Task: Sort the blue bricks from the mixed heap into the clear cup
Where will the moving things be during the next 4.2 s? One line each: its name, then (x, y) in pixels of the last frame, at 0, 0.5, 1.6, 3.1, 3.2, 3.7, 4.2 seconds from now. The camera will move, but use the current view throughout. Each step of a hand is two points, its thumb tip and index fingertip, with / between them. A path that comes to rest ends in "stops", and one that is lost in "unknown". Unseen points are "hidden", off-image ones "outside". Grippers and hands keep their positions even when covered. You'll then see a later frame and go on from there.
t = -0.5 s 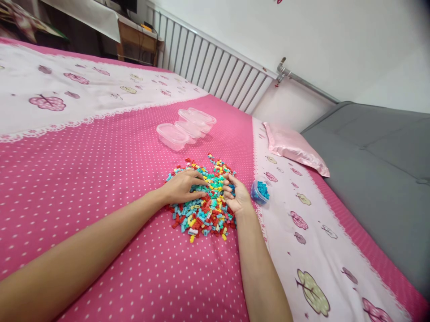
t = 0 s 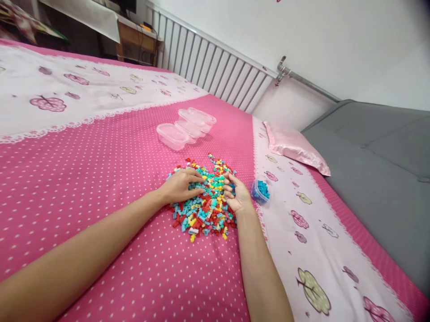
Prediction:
handful of blue bricks: (232, 189) (232, 190) (232, 189) (231, 190) (231, 190) (225, 190) (245, 188)
left hand: (205, 191)/(207, 183) (208, 195)/(210, 187) (206, 197)/(209, 187) (205, 187)/(205, 176) (206, 188)/(206, 174) (218, 208)/(228, 186) (211, 197)/(217, 185)
right hand: (229, 174)/(227, 175) (229, 175)/(227, 175) (227, 173)/(227, 176) (227, 174)/(227, 175) (227, 173)/(226, 175) (220, 169)/(219, 178) (239, 173)/(238, 171)

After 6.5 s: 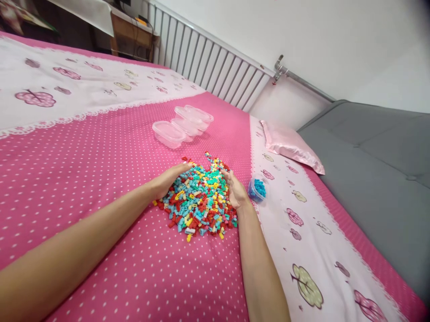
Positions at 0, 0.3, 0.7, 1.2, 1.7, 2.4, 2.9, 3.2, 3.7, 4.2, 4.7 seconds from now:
left hand: (195, 164)/(200, 174) (191, 159)/(199, 169) (187, 157)/(201, 165) (194, 172)/(204, 171) (175, 238)/(200, 185) (188, 190)/(196, 172) (188, 166)/(189, 167) (188, 169)/(197, 167) (159, 148)/(156, 157) (184, 166)/(188, 177) (188, 178)/(191, 172)
right hand: (230, 169)/(220, 170) (228, 170)/(218, 170) (226, 167)/(213, 165) (227, 170)/(212, 170) (200, 242)/(198, 179) (203, 198)/(203, 170) (214, 176)/(218, 172) (223, 173)/(222, 168) (230, 190)/(235, 194) (219, 179)/(220, 188) (214, 180)/(212, 176)

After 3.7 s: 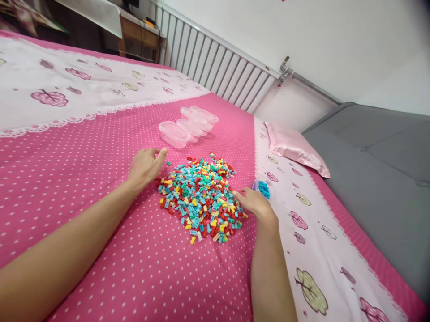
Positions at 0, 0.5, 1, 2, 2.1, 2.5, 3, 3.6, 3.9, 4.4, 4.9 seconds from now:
left hand: (166, 148)/(162, 156) (191, 166)/(193, 176) (194, 177)/(196, 172) (199, 190)/(202, 173) (199, 190)/(201, 174) (198, 190)/(197, 176) (203, 199)/(211, 172) (205, 202)/(215, 179) (182, 160)/(184, 160) (176, 159)/(176, 167) (191, 173)/(187, 171)
right hand: (234, 191)/(239, 195) (223, 179)/(224, 188) (219, 180)/(217, 176) (224, 179)/(222, 174) (225, 179)/(223, 174) (226, 180)/(223, 175) (221, 174)/(215, 173) (224, 167)/(221, 176) (231, 168)/(231, 180) (203, 194)/(199, 187) (224, 183)/(222, 178)

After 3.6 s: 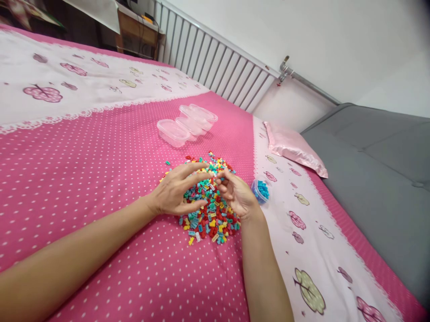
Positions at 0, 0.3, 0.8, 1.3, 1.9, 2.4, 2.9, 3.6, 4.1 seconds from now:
few small blue bricks: (224, 182) hidden hidden hidden hidden hidden hidden (211, 187) hidden
left hand: (204, 202)/(214, 179) (181, 159)/(183, 159) (175, 158)/(174, 166) (189, 172)/(186, 170) (189, 183)/(193, 180) (193, 183)/(193, 183) (197, 178)/(197, 177) (197, 176)/(203, 173) (192, 191)/(195, 186)
right hand: (223, 167)/(220, 176) (231, 168)/(230, 180) (202, 194)/(198, 187) (223, 183)/(221, 177) (229, 182)/(227, 178) (223, 180)/(221, 178) (205, 178)/(197, 184) (210, 169)/(203, 179) (199, 191)/(198, 185)

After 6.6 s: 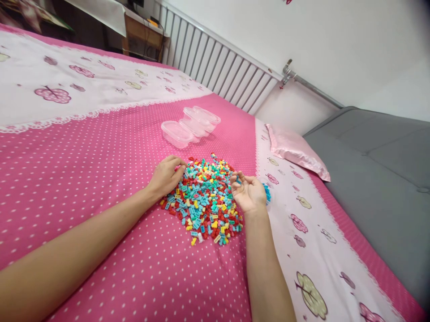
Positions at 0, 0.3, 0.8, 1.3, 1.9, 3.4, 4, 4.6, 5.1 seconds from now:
few small blue bricks: (240, 182) (250, 184) hidden hidden hidden hidden hidden hidden hidden
left hand: (184, 166)/(187, 168) (183, 165)/(186, 168) (173, 155)/(176, 164) (177, 158)/(180, 165) (159, 169)/(168, 166) unknown
right hand: (243, 177)/(243, 173) (251, 174)/(249, 171) (248, 174)/(246, 175) (248, 185)/(243, 184) (255, 261)/(256, 255) (247, 253)/(247, 244) (215, 229)/(206, 223) (207, 232)/(204, 227) (253, 200)/(256, 207)

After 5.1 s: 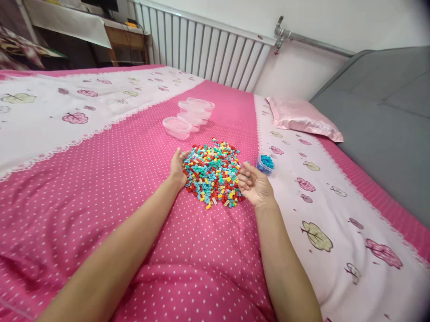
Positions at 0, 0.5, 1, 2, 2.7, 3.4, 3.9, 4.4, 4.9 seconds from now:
heap of mixed colored bricks: (212, 174) (221, 174) (215, 174) (215, 174) (217, 173) (212, 173) stops
few small blue bricks: hidden (256, 174) (258, 178) (256, 182) hidden hidden (242, 177) (244, 175) hidden
left hand: (179, 146)/(192, 152) (211, 135)/(224, 140) (177, 149)/(180, 148) (183, 162)/(181, 152) (205, 157)/(208, 152) (189, 152)/(196, 150) stops
right hand: (244, 164)/(249, 170) (256, 166)/(259, 166) (259, 167)/(260, 168) (254, 172)/(254, 172) (246, 167)/(247, 169) (224, 176)/(225, 173) (227, 172)/(230, 173) (251, 166)/(247, 167) (238, 167)/(231, 164)

